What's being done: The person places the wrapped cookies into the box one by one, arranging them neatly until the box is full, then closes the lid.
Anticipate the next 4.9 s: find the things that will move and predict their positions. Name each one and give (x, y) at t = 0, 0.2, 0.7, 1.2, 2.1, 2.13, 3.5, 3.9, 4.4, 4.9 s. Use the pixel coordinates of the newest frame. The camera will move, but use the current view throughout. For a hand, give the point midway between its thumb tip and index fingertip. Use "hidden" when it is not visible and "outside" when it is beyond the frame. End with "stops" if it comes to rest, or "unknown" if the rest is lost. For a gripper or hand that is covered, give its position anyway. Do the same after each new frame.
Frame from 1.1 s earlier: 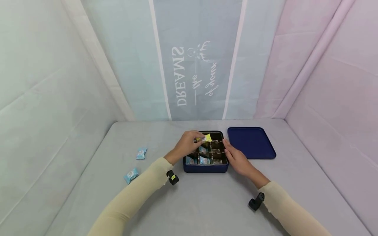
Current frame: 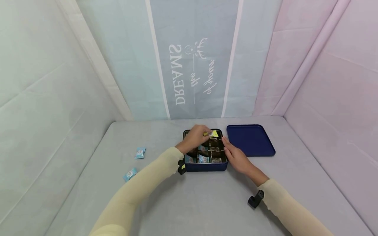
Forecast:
left hand: (215, 135) (217, 135) (218, 136) (218, 136) (215, 137) (215, 137) (191, 139) (185, 143) (176, 145) (168, 144)

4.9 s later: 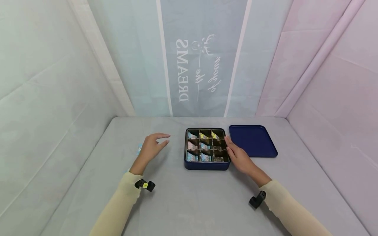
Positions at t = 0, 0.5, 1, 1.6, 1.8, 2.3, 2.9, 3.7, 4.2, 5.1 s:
light blue wrapped cookie: (140, 150) (140, 150) (140, 150) (141, 148) (141, 149) (142, 148) (144, 148) (144, 149) (147, 147) (159, 140)
left hand: (171, 139) (158, 134) (147, 136) (146, 141) (147, 141) (147, 141) (140, 142) (143, 149) (146, 149) (159, 144)

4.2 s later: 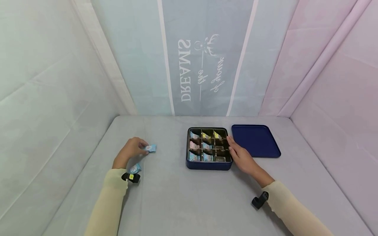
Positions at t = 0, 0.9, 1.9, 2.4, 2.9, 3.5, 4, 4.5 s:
light blue wrapped cookie: (150, 148) (162, 142) (173, 140) (179, 140) (187, 139) (196, 139) (204, 140) (211, 141)
left hand: (149, 151) (162, 145) (173, 142) (180, 141) (188, 141) (197, 141) (206, 142) (213, 143)

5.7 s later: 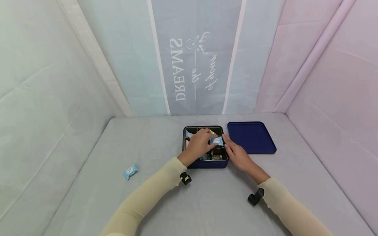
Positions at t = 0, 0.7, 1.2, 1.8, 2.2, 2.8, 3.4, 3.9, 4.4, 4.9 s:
left hand: (220, 141) (222, 142) (220, 145) (213, 147) (208, 150) (200, 151) (192, 153) (185, 156) (178, 158) (167, 160)

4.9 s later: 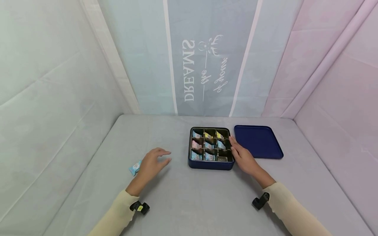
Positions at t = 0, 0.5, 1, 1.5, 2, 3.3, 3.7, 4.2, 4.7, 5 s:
light blue wrapped cookie: (135, 168) (135, 168) (135, 168) (135, 168) (138, 166) (139, 167) (144, 164) (157, 157) (165, 154) (171, 153)
left hand: (173, 158) (162, 161) (154, 160) (147, 162) (141, 161) (137, 171) (143, 167) (158, 161) (165, 158) (173, 157)

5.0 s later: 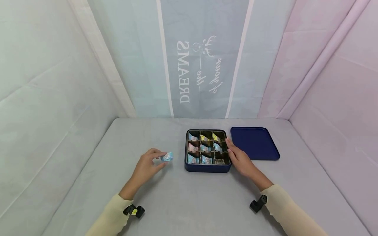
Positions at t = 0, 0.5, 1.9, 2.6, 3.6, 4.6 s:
light blue wrapped cookie: (167, 157) (179, 155) (204, 155) (213, 159) (220, 160) (219, 160)
left hand: (168, 160) (181, 158) (206, 157) (215, 160) (224, 160) (226, 160)

